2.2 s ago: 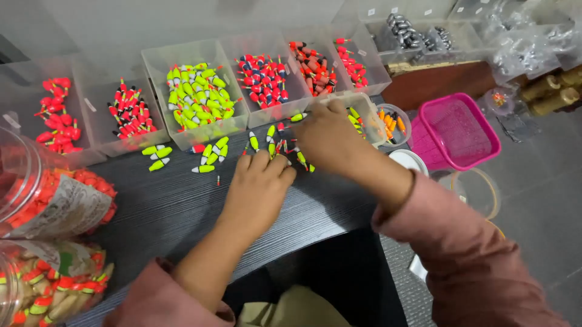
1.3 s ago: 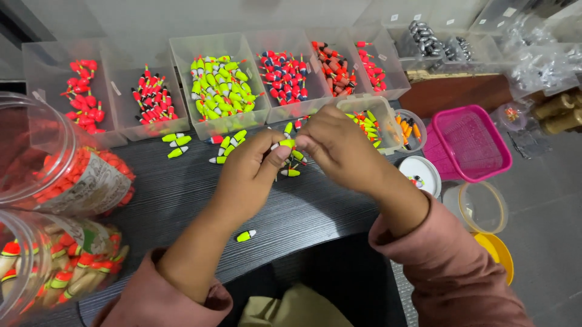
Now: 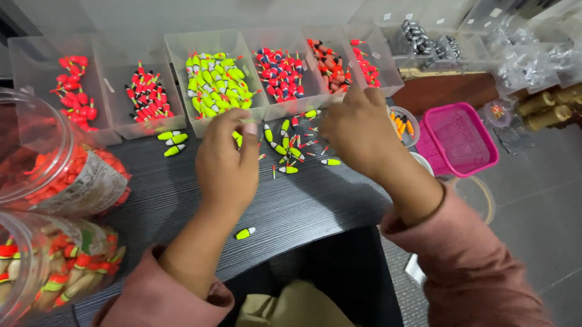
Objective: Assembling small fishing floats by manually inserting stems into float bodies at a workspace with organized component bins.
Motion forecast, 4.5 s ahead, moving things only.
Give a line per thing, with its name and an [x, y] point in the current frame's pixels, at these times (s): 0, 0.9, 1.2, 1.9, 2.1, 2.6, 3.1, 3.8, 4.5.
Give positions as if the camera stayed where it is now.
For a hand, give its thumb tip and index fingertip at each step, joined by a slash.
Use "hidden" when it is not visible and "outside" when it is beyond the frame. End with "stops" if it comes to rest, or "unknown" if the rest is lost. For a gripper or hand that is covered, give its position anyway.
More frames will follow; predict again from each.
yellow and white float body: [288, 170] [329, 152] [279, 133] [272, 131] [275, 135] [275, 134] [280, 132] hidden hidden
yellow and white float body: hidden hidden [289, 170] [289, 170] [289, 170] [289, 170] [289, 170] [288, 169] [257, 128]
left hand: [249, 125]/[246, 114] [322, 159]/[325, 145] [274, 139]/[276, 126] [266, 132]/[272, 125] [270, 138]/[273, 132] [272, 138]/[272, 134] [272, 137]/[276, 134] [211, 101]/[199, 91] [260, 134]/[251, 122]
right hand: [333, 129]/[330, 129] [348, 134]/[349, 122] [288, 131]/[287, 125] [288, 131]/[281, 129] [287, 132]/[282, 133] [282, 130]/[283, 130] [287, 123]/[291, 126] [296, 176]/[295, 165] [297, 158]/[295, 154]

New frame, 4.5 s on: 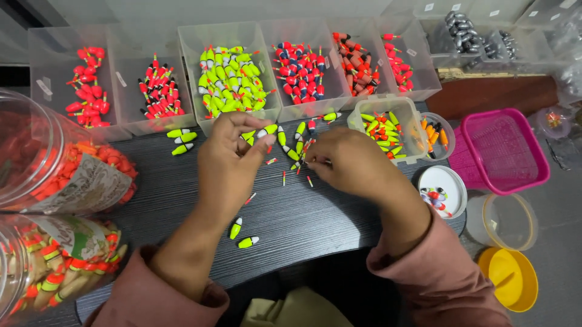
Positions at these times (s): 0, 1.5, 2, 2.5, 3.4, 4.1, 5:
yellow and white float body: [267, 131] [282, 144] [286, 144] [282, 141] [289, 142] [262, 126] hidden
thin red-tipped float stem: hidden [297, 140] [313, 140] [293, 147] hidden hidden hidden
left hand: [269, 139]/[260, 125] [282, 143]/[285, 127] [272, 138]/[278, 138] [268, 135]/[273, 133] [276, 141]/[281, 142] [251, 133]/[253, 130] [213, 155]/[218, 161]
right hand: [309, 165]/[307, 161] [301, 142]/[298, 135] [310, 144]/[305, 138] [297, 150]/[291, 143] [296, 145]/[292, 140] [267, 120]/[265, 118] [285, 157]/[281, 145]

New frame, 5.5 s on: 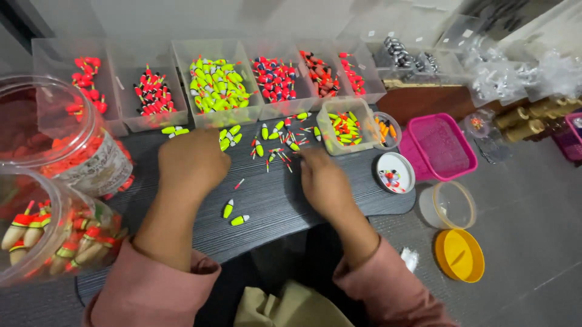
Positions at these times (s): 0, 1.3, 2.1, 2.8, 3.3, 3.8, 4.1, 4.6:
yellow and white float body: hidden [241, 120] [268, 140] [286, 152] [279, 149] [277, 149] [277, 148] hidden
left hand: [218, 154]/[211, 146] [239, 129]/[233, 124] [265, 150]/[270, 137] [281, 152]/[290, 149] [275, 151]/[283, 147] [274, 149]/[280, 143] [276, 150]/[279, 140] [216, 101]/[210, 99]
right hand: [302, 163]/[299, 152] [292, 136]/[294, 135] [292, 136]/[280, 125] [301, 147]/[299, 144] [292, 148]/[294, 146] [289, 149]/[283, 153] [291, 147]/[284, 149] [313, 156]/[312, 149]

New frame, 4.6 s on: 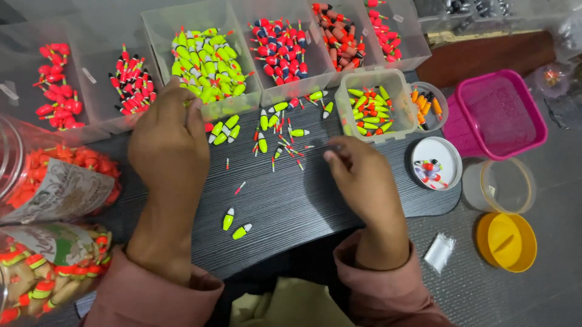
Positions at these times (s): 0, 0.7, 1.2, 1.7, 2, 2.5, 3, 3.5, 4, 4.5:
yellow and white float body: [263, 144] [263, 144] [263, 144] [266, 142] [281, 147] [297, 164] [298, 165] [291, 156] [290, 158] [236, 112]
thin red-tipped float stem: hidden [276, 198] [264, 214] [266, 198] [296, 164] [314, 159] hidden hidden hidden hidden
left hand: [198, 96]/[191, 92] [266, 155]/[281, 147] [250, 142]/[255, 132] [259, 143]/[263, 136] [281, 157]/[281, 138] [293, 165]/[304, 155] [293, 167]/[304, 155] [287, 162]/[294, 155] [284, 162]/[288, 147] [236, 122]/[233, 105]
right hand: [329, 153]/[328, 142] [301, 153]/[303, 151] [267, 221]/[273, 214] [268, 200]/[273, 197] [300, 169]/[295, 146] [325, 154]/[319, 151] [312, 161]/[311, 156] [304, 159]/[306, 154] [303, 156]/[303, 151] [305, 153]/[306, 132]

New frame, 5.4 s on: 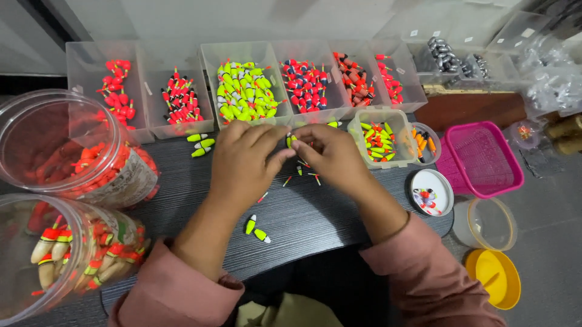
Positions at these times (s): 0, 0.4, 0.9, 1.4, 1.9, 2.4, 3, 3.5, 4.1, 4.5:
yellow and white float body: [290, 141] [256, 119] [258, 122] [285, 143] [287, 143] [288, 147] [283, 141] hidden hidden hidden
left hand: [292, 152]/[289, 128] [260, 125]/[258, 110] [263, 127]/[260, 112] [279, 140]/[286, 128] [278, 143]/[290, 133] [285, 147]/[294, 137] [284, 141]/[288, 126] [247, 110]/[241, 108] [275, 131]/[269, 117] [279, 134]/[279, 120]
right hand: [294, 147]/[290, 136] [285, 160]/[281, 157] [282, 173]/[285, 164] [297, 142]/[297, 135] [300, 144]/[313, 130] [301, 147]/[309, 135] [296, 141]/[303, 133] [280, 146]/[274, 137] [286, 143]/[283, 124] [280, 155]/[282, 150]

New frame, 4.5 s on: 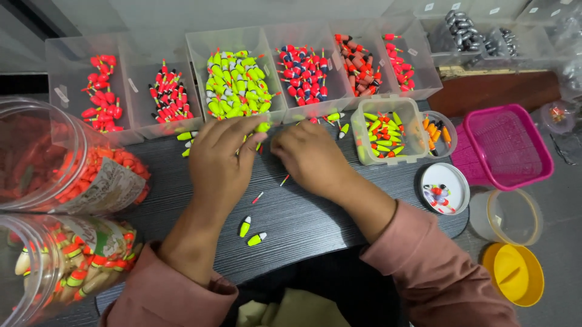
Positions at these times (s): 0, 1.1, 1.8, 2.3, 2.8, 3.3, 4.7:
yellow and white float body: [263, 127] [280, 144] [260, 126] [271, 139] [279, 145] [281, 143] [259, 159]
left hand: [266, 133]/[267, 117] [276, 147]/[284, 138] [257, 130]/[265, 116] [270, 142]/[278, 129] [276, 147]/[283, 139] [286, 156]/[278, 134] [253, 168]/[257, 155]
right hand: [275, 152]/[276, 147] [292, 139]/[301, 137] [283, 166]/[279, 157] [288, 155]/[286, 150] [290, 144]/[289, 140] [295, 139]/[289, 136] [292, 153]/[289, 130]

